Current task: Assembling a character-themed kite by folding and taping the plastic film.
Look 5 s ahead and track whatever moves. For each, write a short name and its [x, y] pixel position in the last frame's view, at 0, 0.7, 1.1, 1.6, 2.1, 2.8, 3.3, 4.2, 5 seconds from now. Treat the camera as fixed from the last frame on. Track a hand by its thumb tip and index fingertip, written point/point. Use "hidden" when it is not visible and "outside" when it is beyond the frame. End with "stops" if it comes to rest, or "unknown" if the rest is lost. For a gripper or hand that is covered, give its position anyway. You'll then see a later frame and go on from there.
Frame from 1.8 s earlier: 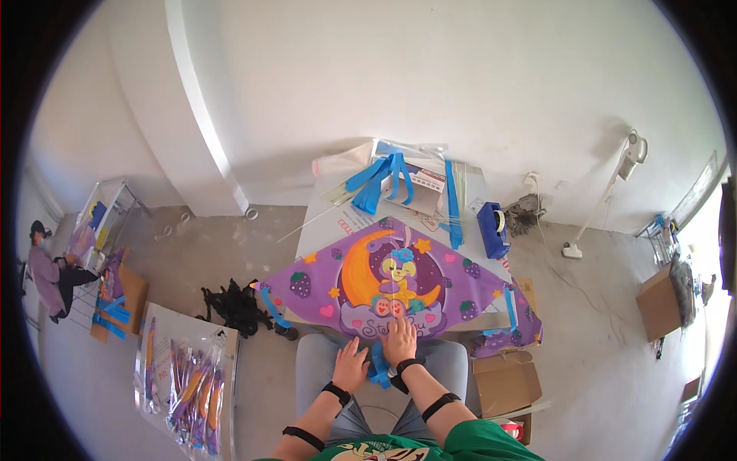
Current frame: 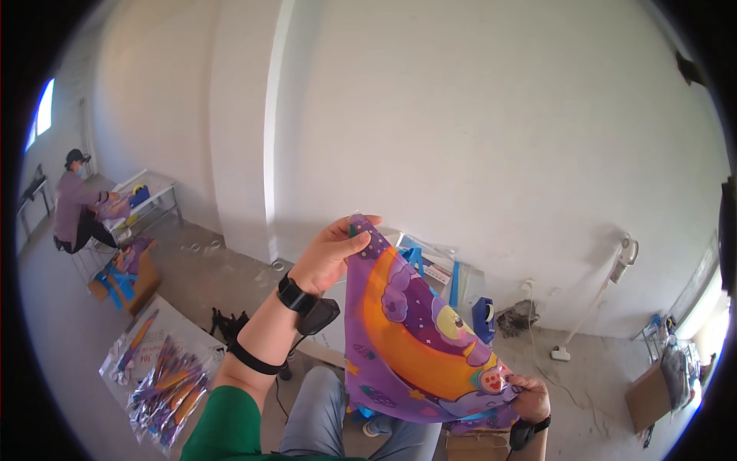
purple cartoon kite with blue tails: [412, 340] [404, 350] [397, 341] [399, 336] [399, 341] [407, 344] [412, 340] [368, 298] [370, 288]
left hand: [367, 237]/[375, 224] [363, 251]/[362, 246] [385, 251]/[375, 252] [399, 263]/[390, 261] [377, 259]/[374, 259] [402, 322]/[410, 316] [397, 307]/[399, 304] [329, 234]/[330, 228] [325, 221]/[325, 218]
right hand: [518, 387]/[513, 382] [504, 373]/[485, 372] [490, 369]/[487, 346] [445, 335]/[444, 331] [449, 344]/[452, 343] [444, 340]/[449, 338] [450, 341]/[456, 331] [456, 388]/[451, 374] [452, 352]/[462, 333]

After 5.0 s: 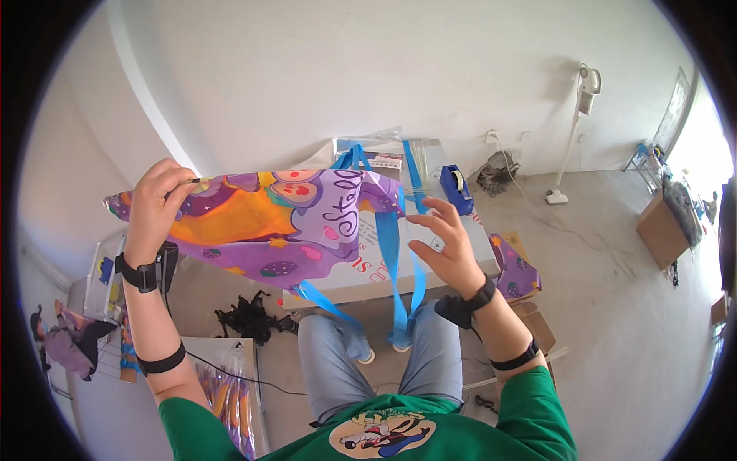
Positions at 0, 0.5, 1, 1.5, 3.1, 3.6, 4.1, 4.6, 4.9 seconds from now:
purple cartoon kite with blue tails: [274, 221] [267, 223] [259, 222] [246, 217] [363, 218] [360, 246] stops
left hand: [190, 184]/[188, 182] [186, 183]/[186, 180] [181, 184]/[180, 180] [179, 175]/[178, 171] [320, 252]/[320, 249] [333, 292]/[334, 289] [332, 300]/[339, 289] [336, 301]/[342, 288] [339, 302]/[340, 286]
right hand: [413, 245]/[412, 220] [377, 246]/[385, 221] [404, 309]/[394, 302] [503, 300]/[498, 292] [558, 231]/[558, 228] [541, 244]/[545, 235] [504, 272]/[510, 268] [419, 288]/[417, 269] [421, 293]/[422, 273]

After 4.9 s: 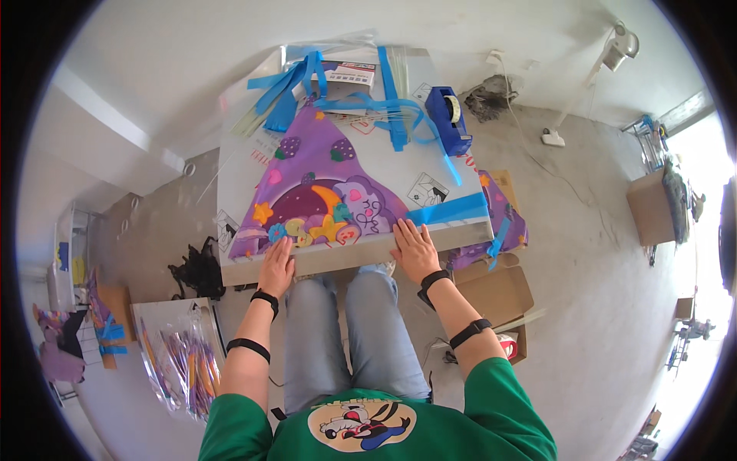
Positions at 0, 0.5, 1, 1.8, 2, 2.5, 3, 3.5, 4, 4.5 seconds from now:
purple cartoon kite with blue tails: [313, 196] [313, 195] [319, 189] [314, 190] [313, 190] [321, 187] [313, 191] [313, 186] [310, 188] [317, 180]
left hand: [293, 261]/[293, 242] [306, 259]/[301, 236] [314, 263]/[312, 237] [307, 266]/[306, 241] unknown
right hand: [395, 252]/[397, 227] [397, 250]/[401, 225] [378, 247]/[379, 221] [493, 204]/[483, 212] [501, 198]/[496, 198] [542, 198]/[547, 189] [442, 172]/[443, 152] [294, 237]/[303, 211] [290, 241]/[300, 211] [293, 236]/[304, 209]

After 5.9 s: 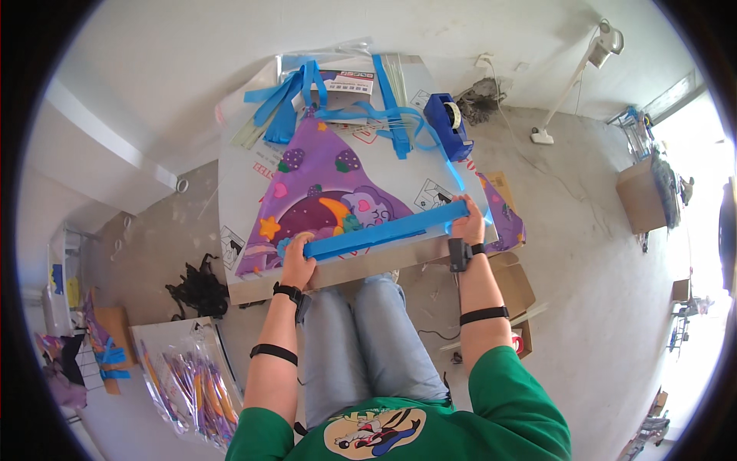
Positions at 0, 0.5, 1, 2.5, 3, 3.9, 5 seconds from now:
left hand: [309, 257]/[310, 237] [310, 254]/[309, 234] [309, 255]/[308, 236] [328, 247]/[326, 218] [321, 248]/[326, 227] [322, 255]/[330, 236] [322, 258]/[327, 244]
right hand: [469, 202]/[465, 194] [462, 193]/[464, 182] [341, 240]/[347, 216] [324, 260]/[321, 249] [346, 250]/[339, 239] [366, 220]/[360, 215] [375, 250]/[369, 231]

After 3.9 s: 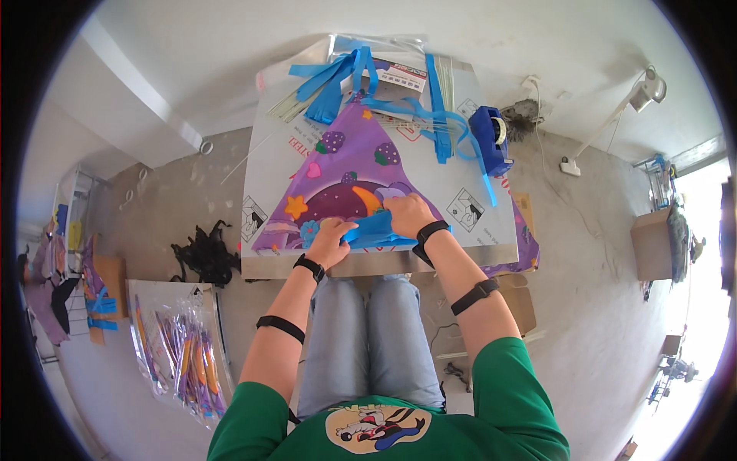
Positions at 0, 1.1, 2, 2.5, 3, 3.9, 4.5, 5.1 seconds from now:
purple cartoon kite with blue tails: [351, 184] [351, 185] [351, 187] [354, 194] [356, 197] [355, 195] [359, 200] [350, 210]
left hand: [343, 244]/[355, 226] [343, 247]/[351, 234] [343, 238]/[344, 234] [342, 238]/[339, 236] [345, 232]/[339, 231] [344, 230]/[335, 229] [341, 248]/[351, 223] [332, 249]/[335, 222]
right hand: [395, 218]/[389, 211] [399, 249]/[397, 228] [401, 243]/[399, 230] [401, 244]/[399, 234] [400, 231]/[400, 228] [385, 249]/[382, 231] [388, 264]/[389, 235] [451, 365]/[447, 368]

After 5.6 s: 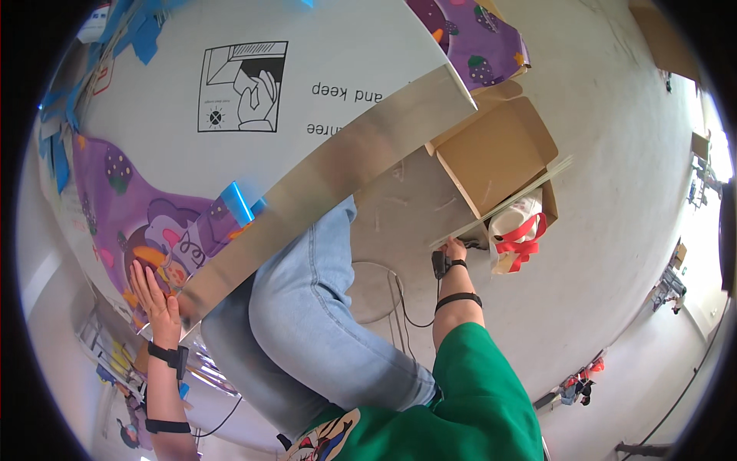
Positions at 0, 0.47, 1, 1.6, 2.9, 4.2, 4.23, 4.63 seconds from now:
purple cartoon kite with blue tails: [150, 225] [154, 215] [156, 212] [158, 208] [134, 224] stops
thin translucent kite rod: hidden hidden [494, 214] [487, 234] [163, 264] stops
right hand: [448, 233]/[446, 236] [455, 233]/[453, 235] [456, 234]/[452, 237] [477, 237]/[479, 235] [257, 178]/[249, 180] [232, 247]/[198, 234] [231, 248]/[199, 234] [227, 249]/[204, 237]

